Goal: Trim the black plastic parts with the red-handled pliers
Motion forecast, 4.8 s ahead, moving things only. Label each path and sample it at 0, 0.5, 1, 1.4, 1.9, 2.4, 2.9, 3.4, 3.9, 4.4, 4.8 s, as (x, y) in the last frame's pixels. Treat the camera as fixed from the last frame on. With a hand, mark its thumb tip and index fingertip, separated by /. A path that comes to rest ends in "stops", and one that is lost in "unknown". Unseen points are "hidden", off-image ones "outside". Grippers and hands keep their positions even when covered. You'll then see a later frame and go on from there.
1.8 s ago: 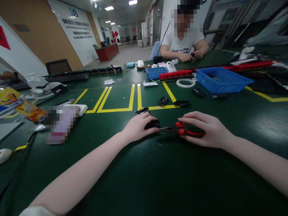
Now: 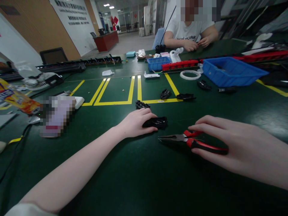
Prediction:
red-handled needle-nose pliers: (188, 139) (189, 145) (188, 144) (189, 139) (188, 142) (185, 128) (186, 130) (172, 140) (170, 136) (172, 135) (175, 125)
black plastic part: (156, 123) (156, 124) (156, 125) (156, 124) (155, 123) (154, 127) (165, 126) (170, 106) stops
black plastic part: (143, 106) (143, 106) (143, 106) (143, 106) (143, 106) (143, 106) (143, 106) (143, 106) (141, 109) (145, 128) (143, 130)
left hand: (156, 129)/(157, 118) (156, 129)/(157, 119) (156, 131)/(158, 121) (156, 130)/(157, 120) (156, 129)/(158, 119) (156, 132)/(159, 121) (165, 132)/(165, 123) (169, 110)/(168, 102) (145, 117)/(147, 106) (145, 133)/(152, 121) (145, 136)/(148, 124)
right hand: (197, 146)/(189, 133) (198, 153)/(190, 141) (198, 151)/(191, 140) (202, 147)/(193, 135) (199, 150)/(191, 139) (195, 136)/(187, 122) (196, 138)/(189, 120) (180, 145)/(172, 130) (177, 142)/(171, 127) (178, 140)/(173, 125) (179, 132)/(177, 117)

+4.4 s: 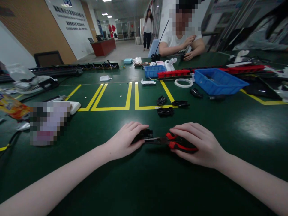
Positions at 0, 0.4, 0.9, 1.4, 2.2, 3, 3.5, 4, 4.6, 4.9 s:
red-handled needle-nose pliers: (169, 141) (171, 131) (169, 133) (168, 135) (168, 137) (169, 138) (170, 137) (177, 138) (178, 142) (178, 141)
black plastic part: (143, 135) (139, 137) (139, 139) (137, 139) (137, 139) (139, 140) (144, 142) (147, 146) (154, 150) (151, 152)
left hand: (142, 140)/(150, 127) (143, 143)/(146, 130) (144, 144)/(144, 135) (143, 143)/(143, 135) (144, 143)/(145, 135) (143, 145)/(144, 136) (145, 145)/(150, 137) (147, 147)/(152, 140) (141, 143)/(158, 139) (137, 141)/(158, 143)
right hand: (175, 146)/(170, 131) (175, 138)/(174, 123) (174, 140)/(170, 126) (173, 142)/(169, 128) (174, 144)/(170, 130) (177, 142)/(173, 130) (177, 142)/(174, 128) (182, 138)/(177, 129) (184, 137)/(175, 132) (184, 136)/(174, 132)

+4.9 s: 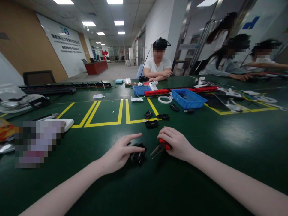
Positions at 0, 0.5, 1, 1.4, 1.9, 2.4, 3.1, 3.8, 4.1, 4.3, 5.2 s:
red-handled needle-nose pliers: (162, 147) (160, 148) (161, 144) (160, 136) (157, 141) stops
black plastic part: (138, 154) (138, 151) (141, 150) (140, 144) (142, 149) (141, 148) (142, 144) stops
left hand: (128, 150)/(145, 150) (141, 156)/(143, 144) (146, 154)/(148, 140) (145, 149)/(146, 136) (147, 154)/(149, 143) (148, 153)/(149, 142) (148, 148)/(149, 140) stops
right hand: (166, 143)/(158, 139) (164, 145)/(154, 138) (164, 141)/(154, 135) (160, 135)/(157, 133) (153, 148)/(156, 136) (155, 140)/(157, 138) (154, 138)/(159, 137) (156, 136)/(160, 136) (157, 135)/(160, 137) (157, 134)/(159, 137) (156, 137)/(159, 138)

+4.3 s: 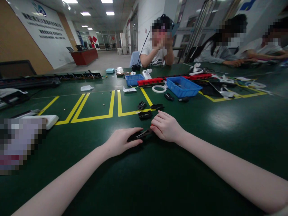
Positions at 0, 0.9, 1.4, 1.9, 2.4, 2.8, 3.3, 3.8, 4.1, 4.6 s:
right hand: (151, 125)/(153, 127) (149, 128)/(154, 128) (150, 128)/(155, 128) (150, 128)/(152, 126) (153, 126)/(151, 124) (152, 127)/(150, 125) (152, 134)/(148, 124) (156, 129)/(150, 120) (159, 126)/(153, 119) (156, 129)/(154, 122)

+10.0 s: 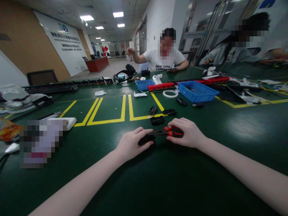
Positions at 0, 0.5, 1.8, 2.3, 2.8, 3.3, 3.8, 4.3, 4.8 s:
left hand: (151, 142)/(153, 131) (150, 144)/(153, 130) (152, 144)/(154, 133) (153, 145)/(156, 133) (153, 145)/(151, 137) (152, 145)/(150, 139) (151, 145)/(147, 138) (150, 144)/(149, 141) (147, 138)/(150, 138)

